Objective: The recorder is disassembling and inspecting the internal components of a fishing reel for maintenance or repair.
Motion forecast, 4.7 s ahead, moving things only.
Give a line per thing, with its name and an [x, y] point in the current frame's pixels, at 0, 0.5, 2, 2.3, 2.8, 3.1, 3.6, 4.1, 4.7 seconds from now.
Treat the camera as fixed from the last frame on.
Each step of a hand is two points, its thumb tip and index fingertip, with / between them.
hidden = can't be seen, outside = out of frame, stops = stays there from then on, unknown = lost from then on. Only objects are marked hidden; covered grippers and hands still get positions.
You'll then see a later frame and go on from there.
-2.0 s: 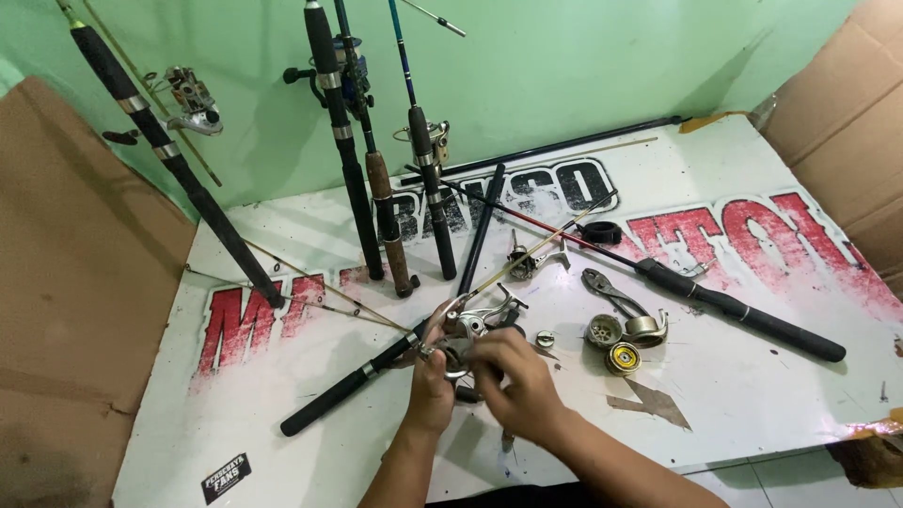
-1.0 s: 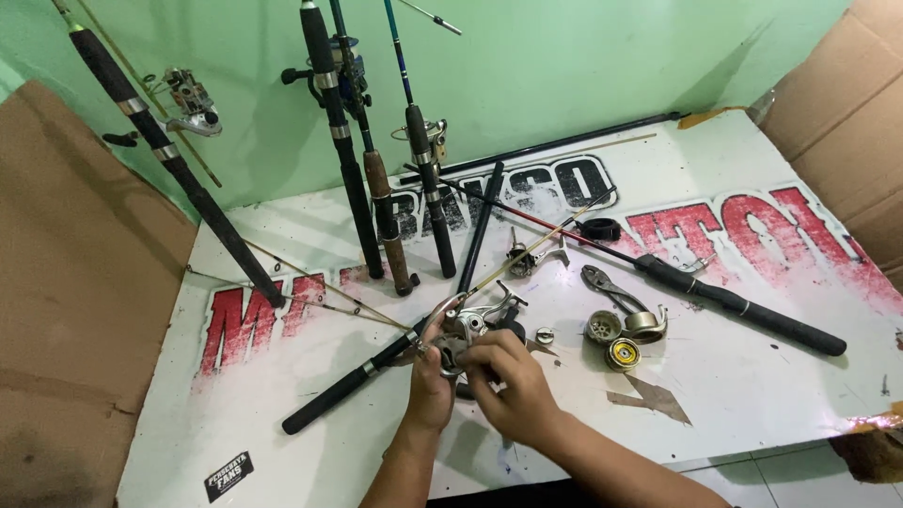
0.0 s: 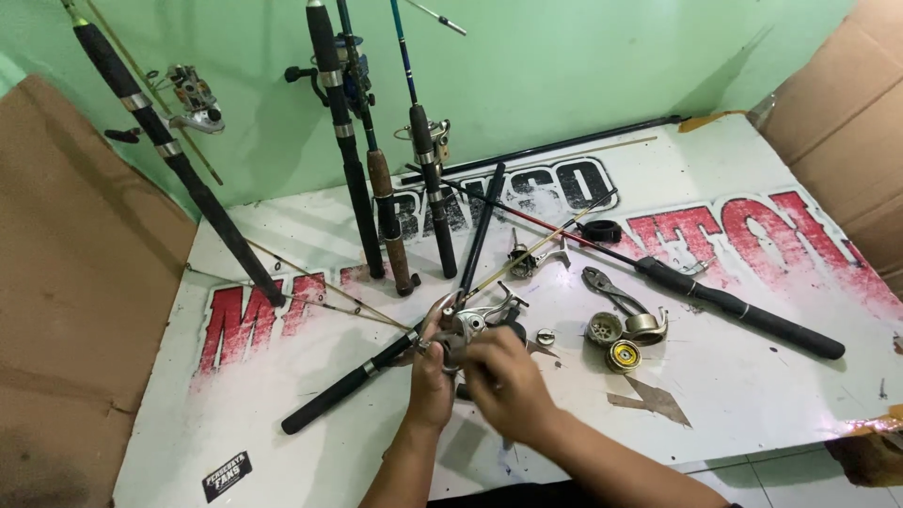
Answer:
right hand: [466, 365]/[459, 359] [469, 357]/[461, 354] [474, 347]/[469, 341] [467, 359]/[459, 352] [469, 351]/[461, 337] [463, 358]/[458, 355] [466, 358]/[462, 350] stops

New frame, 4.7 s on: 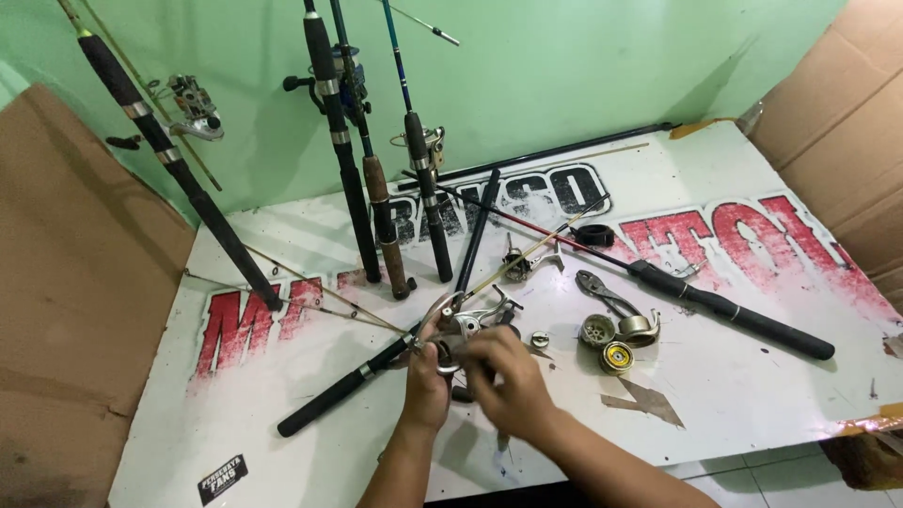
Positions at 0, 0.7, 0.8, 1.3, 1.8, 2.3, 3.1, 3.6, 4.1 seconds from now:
silver reel rotor with bail wire: [444, 346] [457, 356] [450, 356] [453, 352] [455, 365] [453, 373] [472, 353] [519, 312] [515, 325]
dark gray cleaning cloth: [456, 346] [503, 345] [496, 360] [584, 309] [537, 325] [541, 331] [531, 356] stops
black and chrome reel spool: hidden hidden hidden [510, 337] [510, 337] [522, 326] stops
left hand: [431, 342]/[451, 304] [444, 357]/[453, 304] [441, 359]/[445, 303] [475, 369]/[428, 318] [474, 382]/[425, 337] [475, 392]/[423, 344] [491, 373]/[440, 327] [470, 332]/[453, 306] [472, 338]/[453, 311]
right hand: [466, 358]/[461, 353] [483, 337]/[476, 327] [475, 351]/[466, 339] [602, 305]/[599, 293] [545, 322]/[540, 310] [520, 326]/[528, 307] [462, 390]/[474, 328] [517, 310]/[517, 293] [518, 329]/[516, 309]

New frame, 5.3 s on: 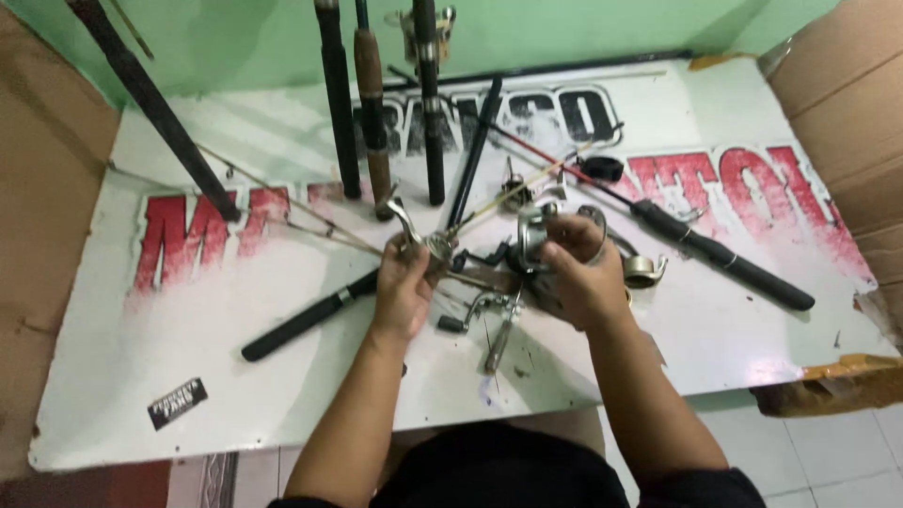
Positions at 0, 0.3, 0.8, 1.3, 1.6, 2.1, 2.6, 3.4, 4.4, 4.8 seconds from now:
silver reel rotor with bail wire: [540, 237] [529, 234] [502, 236] [502, 237] [482, 252] [486, 244] [474, 253] [464, 250] [468, 223] [459, 222]
silver reel body with mounting foot: [429, 250] [434, 254] [445, 258] [448, 259] [447, 259] [437, 241] [447, 253] [440, 254] [441, 232] [435, 229]
left hand: [424, 248]/[413, 233] [427, 256]/[426, 238] [433, 262]/[439, 235] [435, 263]/[438, 230] [437, 267]/[440, 230] [446, 254]/[440, 225] [439, 252]/[451, 229] [444, 253]/[452, 235] [455, 245]/[455, 231] [452, 248]/[443, 230]
right hand: [544, 248]/[550, 226] [528, 238]/[547, 205] [499, 257]/[527, 199] [496, 258]/[521, 195] [476, 277]/[493, 210] [469, 262]/[485, 225] [470, 273]/[462, 228] [457, 272]/[461, 229] [486, 244]/[501, 212] [513, 258]/[515, 261]

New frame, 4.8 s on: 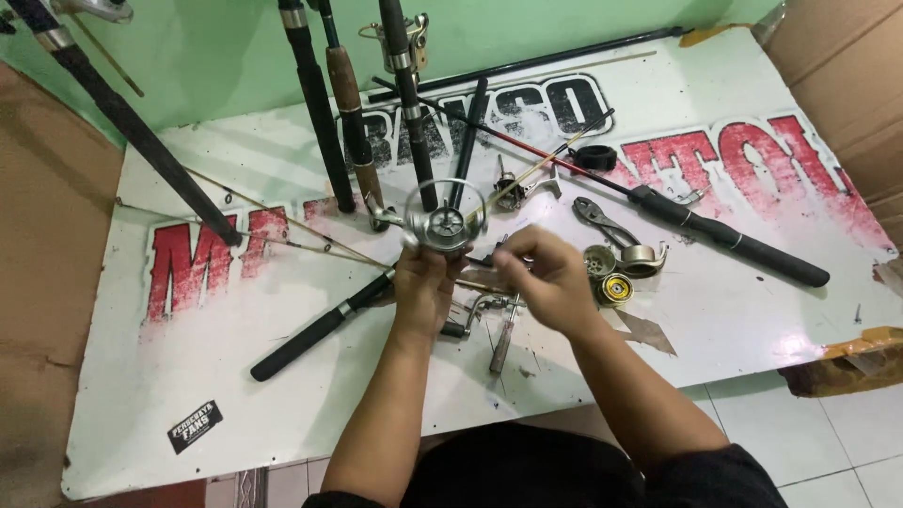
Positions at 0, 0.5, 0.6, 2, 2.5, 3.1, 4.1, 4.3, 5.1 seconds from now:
silver reel rotor with bail wire: [446, 226] [454, 232] [453, 234] [453, 245] [468, 253] [465, 261] [464, 263] [464, 263] [429, 247]
silver reel body with mounting foot: [422, 236] [432, 241] [432, 243] [433, 256] [443, 259] [441, 261] [436, 263] [437, 263] [412, 257]
black and chrome reel spool: hidden hidden hidden [542, 209] [530, 210] [490, 236] [479, 247] [479, 246] [430, 231]
left hand: [441, 253]/[431, 235] [443, 254]/[441, 233] [443, 255]/[441, 231] [449, 266]/[433, 235] [462, 273]/[449, 242] [469, 273]/[445, 240] [478, 272]/[435, 247] [482, 282]/[442, 246] [433, 257]/[405, 234]
right hand: [497, 259]/[499, 262] [473, 211]/[476, 149] [465, 219]/[461, 170] [575, 193]/[538, 177] [553, 201]/[532, 166] [478, 252]/[481, 207] [469, 271]/[476, 219] [469, 270]/[477, 219] [550, 213]/[538, 215]

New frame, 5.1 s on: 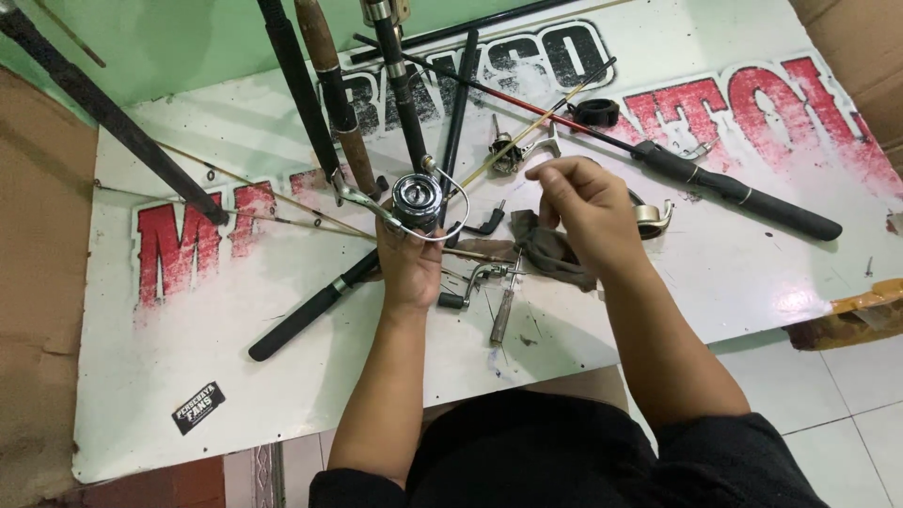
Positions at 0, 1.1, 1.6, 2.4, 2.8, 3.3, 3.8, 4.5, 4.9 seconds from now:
silver reel rotor with bail wire: [418, 214] [454, 227] [429, 215] [454, 189] [434, 185] [439, 191] [441, 199] [414, 211] [414, 218]
silver reel body with mounting foot: [399, 226] [431, 232] [422, 228] [427, 204] [416, 208] [417, 207] [425, 215] [409, 233] [410, 239]
black and chrome reel spool: [416, 198] [469, 212] [426, 196] [453, 169] [439, 167] [439, 176] [442, 183] [413, 193] [414, 200]
left hand: [422, 225]/[392, 201] [467, 241]/[436, 209] [406, 222]/[440, 203] [443, 219]/[427, 206] [440, 220]/[421, 204] [438, 222]/[425, 199] [438, 230]/[435, 204] [382, 220]/[395, 191] [376, 218]/[405, 196]
right hand: [546, 173]/[533, 176] [498, 191]/[482, 178] [471, 228]/[463, 157] [478, 199]/[485, 171] [472, 236]/[475, 243] [469, 215]/[470, 178] [460, 217]/[488, 150] [475, 275]/[474, 254] [486, 282]/[479, 259]

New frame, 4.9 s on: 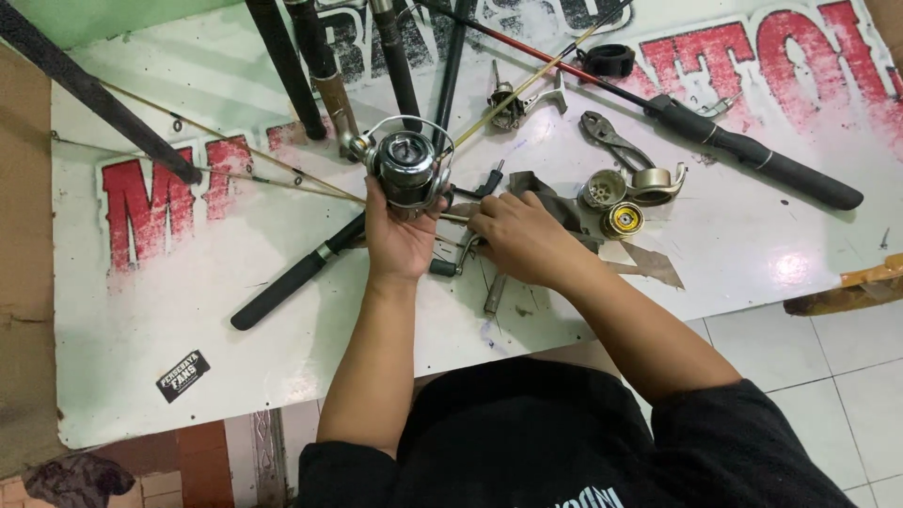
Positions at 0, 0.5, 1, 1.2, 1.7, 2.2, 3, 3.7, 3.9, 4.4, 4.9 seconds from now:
silver reel rotor with bail wire: [406, 178] [393, 174] [411, 180] [403, 171] [411, 166] [391, 176] [394, 176] [390, 169] [390, 176] [388, 188] [387, 190]
silver reel body with mounting foot: [402, 202] [397, 205] [407, 211] [388, 196] [396, 194] [398, 209] [395, 212] [398, 212] [398, 217] stops
black and chrome reel spool: [406, 158] [387, 150] [410, 156] [411, 151] [417, 149] [388, 156] [391, 152] [385, 153] [381, 160] [381, 169] [380, 171]
silver crank handle with black knob: [464, 250] [492, 203] [488, 168] [489, 167] [499, 156] [475, 189] [449, 246] stops
clear-handled screwdriver: [495, 292] [495, 292] [495, 292] [495, 292] [495, 292] [495, 292] [494, 287] [493, 218] [478, 221] stops
left hand: [364, 179]/[396, 153] [351, 179]/[388, 159] [387, 178]/[377, 156] [421, 182]/[374, 168] [431, 187]/[384, 182] [376, 178]/[371, 167] [336, 174]/[366, 146] [363, 180]/[370, 155] [358, 177]/[360, 154] [363, 184]/[356, 152] [365, 187]/[353, 151]
right hand: [485, 249]/[477, 224] [503, 221]/[505, 193] [511, 165]/[496, 145] [497, 186]/[494, 156] [503, 174]/[505, 148] [485, 197]/[477, 176] [498, 276]/[498, 259] [503, 236]/[499, 177] [481, 233]/[471, 205] [479, 223]/[464, 205] [482, 223]/[468, 207]

